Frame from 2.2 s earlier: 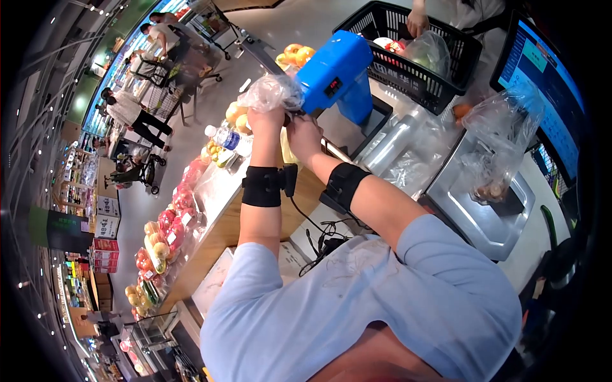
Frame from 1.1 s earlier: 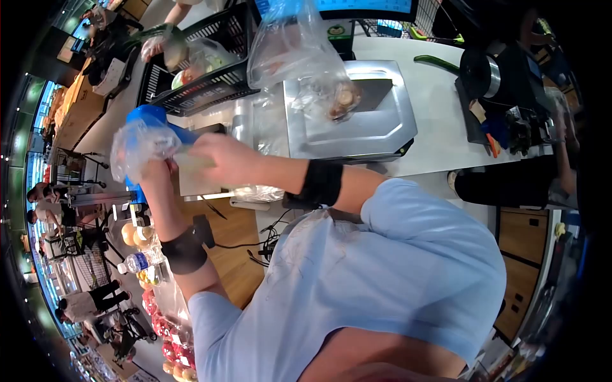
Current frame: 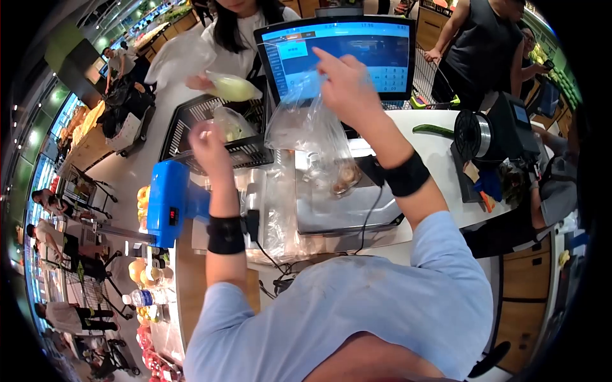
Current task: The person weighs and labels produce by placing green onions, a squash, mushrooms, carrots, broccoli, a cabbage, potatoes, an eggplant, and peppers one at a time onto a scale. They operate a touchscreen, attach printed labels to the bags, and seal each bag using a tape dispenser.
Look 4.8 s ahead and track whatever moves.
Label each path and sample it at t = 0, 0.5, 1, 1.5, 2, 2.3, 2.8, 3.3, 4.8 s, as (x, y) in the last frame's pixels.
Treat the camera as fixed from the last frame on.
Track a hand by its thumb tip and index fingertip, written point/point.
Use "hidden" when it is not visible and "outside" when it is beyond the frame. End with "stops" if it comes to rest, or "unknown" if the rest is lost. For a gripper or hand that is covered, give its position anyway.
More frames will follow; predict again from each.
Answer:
clear bag of brown mushrooms: (334, 167) (334, 167) (345, 168) (350, 160) (363, 175) (377, 190) (343, 202) (328, 211) (154, 252)
white printed price label: hidden hidden hidden hidden (424, 196) (385, 180) (346, 194) (331, 206) hidden
left hand: (216, 125)/(215, 124) (310, 168)/(282, 162) (338, 152)/(324, 143) (332, 139)/(334, 138) (328, 136)/(335, 139) (339, 165)/(348, 165) (284, 215)/(304, 208) (234, 195)/(272, 197) (151, 250)/(147, 253)
right hand: (330, 82)/(321, 68) (437, 204)/(437, 200) (408, 228)/(412, 223) (405, 220)/(406, 218) (429, 196)/(429, 193) (396, 180)/(397, 164) (341, 210)/(364, 156) (332, 201)/(316, 185) (172, 264)/(173, 261)

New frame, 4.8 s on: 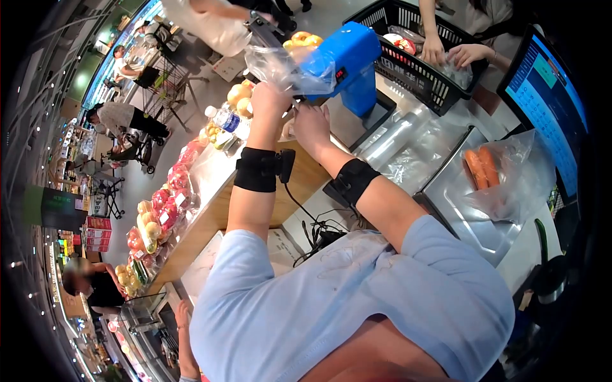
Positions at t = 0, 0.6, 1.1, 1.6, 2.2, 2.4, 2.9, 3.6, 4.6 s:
clear bag of brown mushrooms: (289, 91) (288, 88) (327, 105) (450, 73) (465, 37) (465, 37) hidden hidden hidden
clear bag of carrots: (488, 169) (488, 169) (488, 169) (488, 169) (488, 169) (488, 169) (483, 171) (478, 173) (486, 194)
left hand: (285, 87)/(277, 86) (281, 84)/(278, 81) (310, 87)/(305, 73) (449, 52)/(446, 50) (460, 78)/(447, 60) (451, 112)/(445, 93) (491, 189)/(500, 154) (505, 177)/(502, 171) (529, 189)/(535, 207)
right hand: (295, 116)/(297, 113) (291, 109)/(290, 102) (316, 122)/(315, 115) (484, 254)/(489, 231) (553, 126)/(552, 115) (550, 118)/(549, 105) (536, 253)/(541, 248) (476, 275)/(481, 275) (521, 277)/(522, 274)

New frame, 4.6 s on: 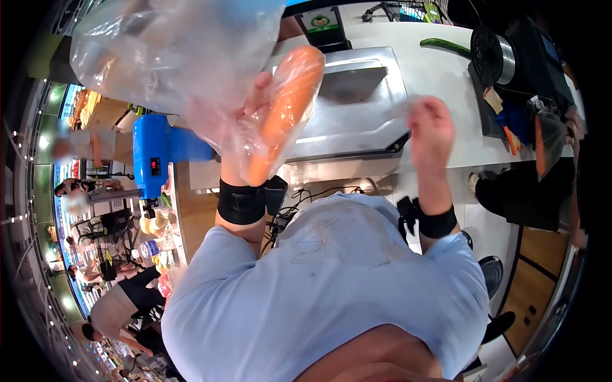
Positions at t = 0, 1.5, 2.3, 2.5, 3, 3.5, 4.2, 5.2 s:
clear bag of carrots: (282, 113) (187, 213) (201, 227) (180, 211) (166, 217) (170, 213) (193, 134) (164, 59)
left hand: (194, 108)/(254, 82) (157, 221)/(150, 213) (167, 226)/(158, 226) (147, 212)/(139, 211) (138, 208)/(138, 213) (139, 207)/(137, 208) (147, 118)/(149, 111) (147, 86)/(136, 85)
right hand: (416, 108)/(416, 103) (179, 191)/(172, 186) (178, 231)/(177, 231) (164, 218)/(165, 216) (155, 208)/(155, 206) (157, 209)/(157, 209) (203, 173)/(206, 168) (362, 218)/(364, 235)

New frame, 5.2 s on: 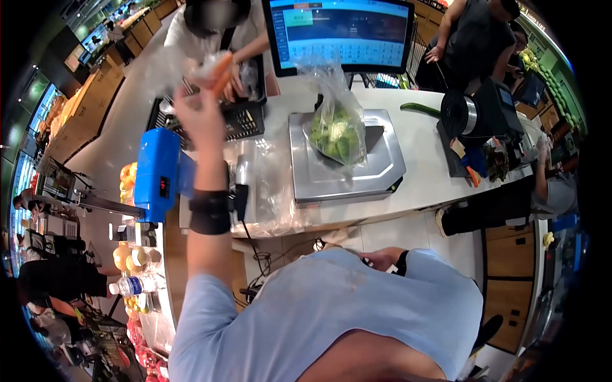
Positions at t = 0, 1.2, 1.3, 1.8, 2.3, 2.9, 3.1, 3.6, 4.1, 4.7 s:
clear bag of carrots: (212, 73) (238, 97) (238, 97) (238, 97) (238, 97) hidden hidden hidden hidden hidden
clear bag of broccoli: (336, 132) (336, 132) (336, 132) (341, 136) (339, 139) (349, 140) (354, 142) (347, 149) (326, 161) (288, 167)
white printed price label: hidden hidden hidden hidden hidden (401, 195) (425, 167) (369, 142) (350, 151) hidden
left hand: (209, 87)/(192, 83) (294, 117)/(280, 106) (309, 129)/(288, 112) (359, 104)/(328, 93) (322, 102)/(328, 107) (304, 98)/(313, 104) (312, 100)/(323, 110) (307, 120)/(324, 123) (268, 146)/(296, 139) (239, 127)/(245, 113)
right hand: (358, 256)/(359, 272) (365, 251)/(367, 250) (346, 244)/(348, 244) (393, 196)/(394, 193) (400, 189)/(401, 187) (409, 190)/(409, 189) (434, 166)/(432, 164) (365, 159)/(375, 135) (339, 165)/(343, 122) (355, 235)/(345, 191)

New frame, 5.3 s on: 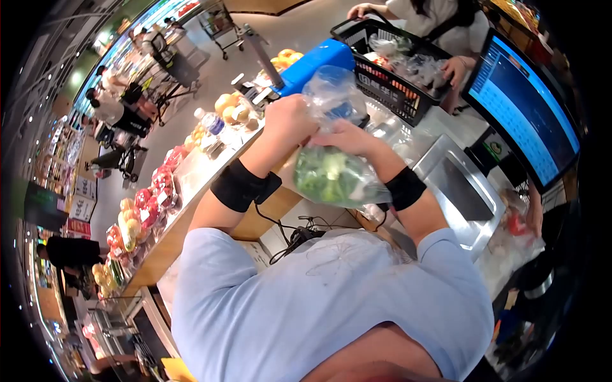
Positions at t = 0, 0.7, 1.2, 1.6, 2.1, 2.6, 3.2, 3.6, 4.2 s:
clear bag of broccoli: (333, 174) (269, 139) (266, 132) (287, 146) (413, 105) (437, 62) (479, 100) (479, 100) hidden
clear bag of garlic bulbs: (502, 256) (502, 256) (502, 256) (502, 256) (502, 256) (502, 256) (506, 248) (510, 281) (504, 225)
left hand: (312, 116)/(305, 113) (262, 91)/(255, 95) (260, 88)/(253, 93) (289, 91)/(280, 88) (399, 47)/(392, 43) (432, 39)/(421, 31) (462, 163)/(461, 163) (468, 190)/(466, 191) (454, 194)/(455, 189)
right hand: (314, 147)/(307, 144) (272, 115)/(276, 115) (272, 118)/(271, 115) (290, 121)/(292, 115) (446, 153)/(446, 155) (520, 256)/(527, 278) (520, 261)/(518, 265) (536, 281)/(533, 281) (540, 223)/(536, 221)

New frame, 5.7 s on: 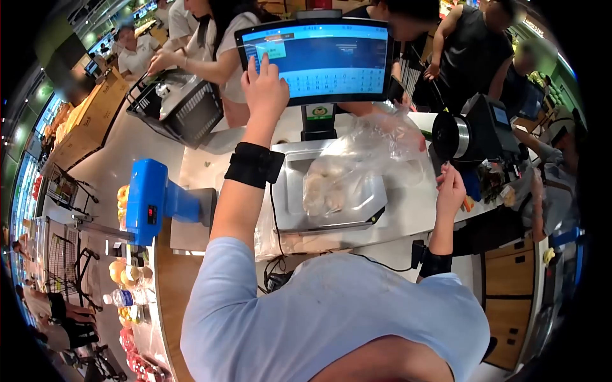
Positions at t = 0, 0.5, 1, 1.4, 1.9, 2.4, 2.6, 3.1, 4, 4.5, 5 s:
clear bag of garlic bulbs: (332, 186) (332, 186) (340, 188) (329, 178) (326, 185) (323, 185) (322, 188) (287, 204) (233, 247) (210, 274) (168, 278)
white printed price label: hidden hidden hidden hidden hidden (388, 198) (334, 175) (295, 183) hidden hidden hidden
left hand: (280, 81)/(275, 71) (314, 144)/(304, 133) (348, 178)/(350, 152) (310, 145)/(316, 145) (293, 146)/(302, 154) (291, 146)/(299, 156) (285, 149)/(296, 160) (228, 176)/(244, 187) (200, 233)/(198, 227) (164, 269)/(166, 270) (126, 253)/(122, 249)
right hand: (449, 168)/(442, 167) (411, 180)/(413, 179) (366, 157)/(370, 151) (396, 193)/(396, 187) (381, 220)/(383, 218) (398, 194)/(397, 192) (348, 176)/(350, 167) (293, 197)/(306, 152) (232, 223)/(211, 200) (179, 278)/(182, 277) (148, 262)/(155, 261)

